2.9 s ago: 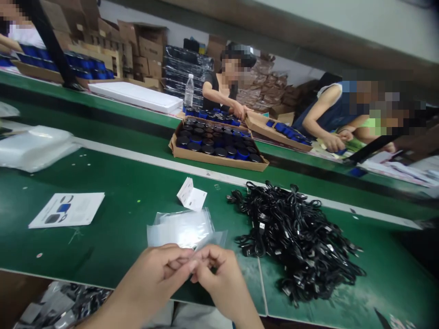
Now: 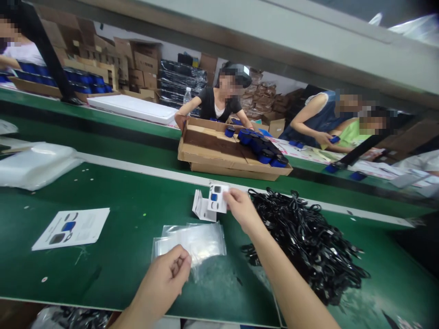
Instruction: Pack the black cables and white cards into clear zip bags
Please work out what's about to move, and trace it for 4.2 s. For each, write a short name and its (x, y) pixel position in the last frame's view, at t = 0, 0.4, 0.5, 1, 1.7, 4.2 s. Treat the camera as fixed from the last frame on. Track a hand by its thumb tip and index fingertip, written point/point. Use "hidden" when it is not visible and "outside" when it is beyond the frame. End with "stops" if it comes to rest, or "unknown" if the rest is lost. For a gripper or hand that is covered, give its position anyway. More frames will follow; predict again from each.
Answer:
clear zip bag: (194, 260) (201, 235) (198, 230) (205, 236) (200, 238) (209, 287)
folded white card: (218, 197) (201, 285) (201, 282) (214, 269) (200, 242) (208, 301)
left hand: (190, 256)/(186, 272) (195, 239)/(191, 252) (193, 237)/(191, 250) (202, 247)/(204, 259) (203, 258)/(205, 272) (211, 260)/(214, 262)
right hand: (222, 195)/(221, 204) (207, 281)/(205, 273) (202, 289)/(210, 263) (223, 284)/(212, 271) (226, 226)/(230, 216) (230, 258)/(228, 268)

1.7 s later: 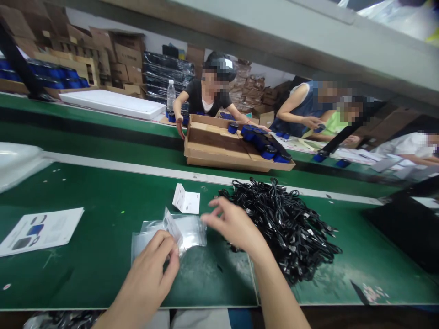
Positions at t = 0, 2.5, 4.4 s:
clear zip bag: (174, 230) (178, 276) hidden
folded white card: (175, 234) (177, 289) hidden
left hand: (177, 250)/(179, 262) (182, 250)/(186, 252) (148, 274)/(155, 253)
right hand: (203, 217)/(208, 207) (200, 246)/(199, 256) (169, 288)/(158, 274)

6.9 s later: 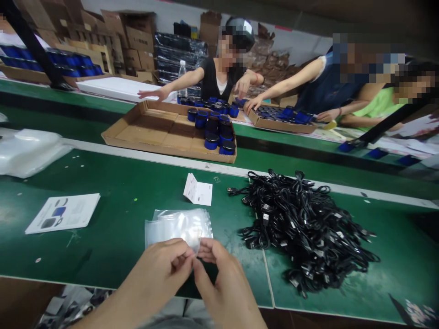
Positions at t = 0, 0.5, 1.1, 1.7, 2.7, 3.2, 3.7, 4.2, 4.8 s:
clear zip bag: (194, 247) (185, 242) (175, 238) (169, 213) (182, 219) (179, 222) (182, 228) (178, 220) (176, 223)
folded white card: hidden hidden (194, 188) (173, 267) (197, 244) (191, 242) (184, 231) (179, 218) (176, 219)
left hand: (190, 254)/(182, 273) (181, 250)/(175, 265) (176, 248)/(171, 258) (165, 218)/(164, 229) (190, 250)/(194, 258) (181, 253)/(186, 255) (184, 259)/(189, 265) (185, 239)/(188, 251) (185, 234)/(189, 246)
right hand: (198, 263)/(193, 248) (196, 254)/(193, 266) (189, 174)/(192, 177) (181, 244)/(181, 248) (203, 257)/(195, 254) (196, 259)/(192, 272) (193, 252)/(186, 242) (235, 193)/(221, 187) (209, 246)/(205, 235)

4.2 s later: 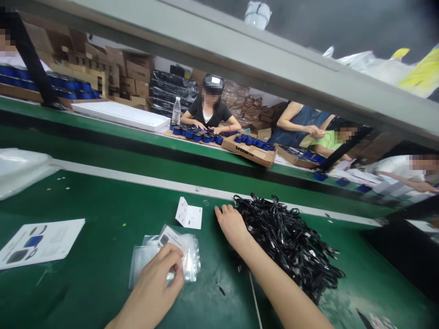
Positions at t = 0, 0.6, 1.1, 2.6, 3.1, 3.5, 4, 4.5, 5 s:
clear zip bag: (173, 244) (170, 247) (179, 261) (180, 316) hidden hidden hidden hidden hidden
folded white card: (173, 242) (170, 243) (177, 259) (179, 322) hidden hidden hidden hidden hidden
coiled black cable: hidden (197, 268) (184, 266) (178, 324) hidden hidden hidden hidden hidden
clear zip bag: hidden hidden hidden hidden (168, 283) (174, 280) (185, 278) (164, 300) (169, 290)
left hand: (179, 264)/(181, 277) (179, 258)/(182, 272) (182, 279)/(188, 289) (182, 289)/(178, 307) unknown
right hand: (225, 216)/(212, 210) (202, 270)/(197, 259) (194, 281)/(187, 268) (194, 291)/(194, 312) (173, 294)/(172, 260) (174, 280)/(184, 259) (204, 259)/(199, 268) (190, 288)/(184, 299) (169, 311)/(174, 321)

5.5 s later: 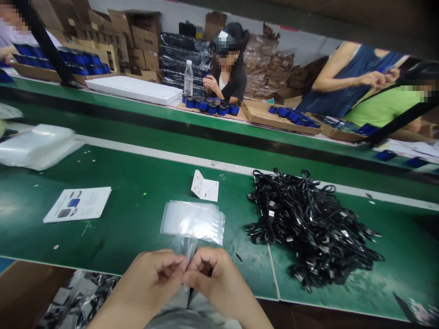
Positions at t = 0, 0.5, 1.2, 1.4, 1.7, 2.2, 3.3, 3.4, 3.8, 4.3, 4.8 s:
clear zip bag: (187, 250) (189, 253) (190, 254) (188, 254) (187, 251) (182, 231) (173, 213) (176, 213) (185, 217) (197, 229) (193, 234)
folded white card: hidden hidden hidden (198, 183) (205, 192) (211, 262) (183, 263) (193, 256) (204, 254) (199, 236) (192, 233)
left hand: (186, 264)/(179, 290) (186, 268)/(177, 288) (184, 266)/(181, 279) (186, 268)/(181, 280) (187, 266)/(181, 277) (186, 237)/(185, 250) (172, 221)/(173, 237) (175, 223)/(175, 236) (188, 234)/(190, 249) (195, 252)/(199, 257) (203, 252)/(204, 266)
right hand: (183, 276)/(192, 282) (198, 276)/(195, 286) (206, 220)/(206, 221) (195, 170)/(204, 168) (198, 177)/(198, 182) (215, 238)/(205, 211) (179, 274)/(178, 269) (192, 265)/(190, 277) (211, 266)/(204, 257) (209, 262)/(201, 261) (254, 232)/(243, 221)

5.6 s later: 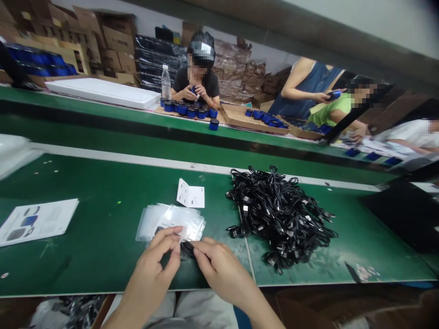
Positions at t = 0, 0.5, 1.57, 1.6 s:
clear zip bag: (168, 238) (174, 238) (176, 285) (174, 285)
folded white card: (165, 235) (169, 234) (173, 293) (171, 292)
coiled black cable: (187, 249) (188, 252) (171, 287) (170, 287)
left hand: (178, 244)/(184, 251) (179, 262)/(183, 267) (186, 258)/(185, 264) (185, 257)/(184, 265)
right hand: (196, 249)/(185, 260) (191, 271)/(181, 262) (196, 260)/(191, 248) (194, 261)/(192, 248)

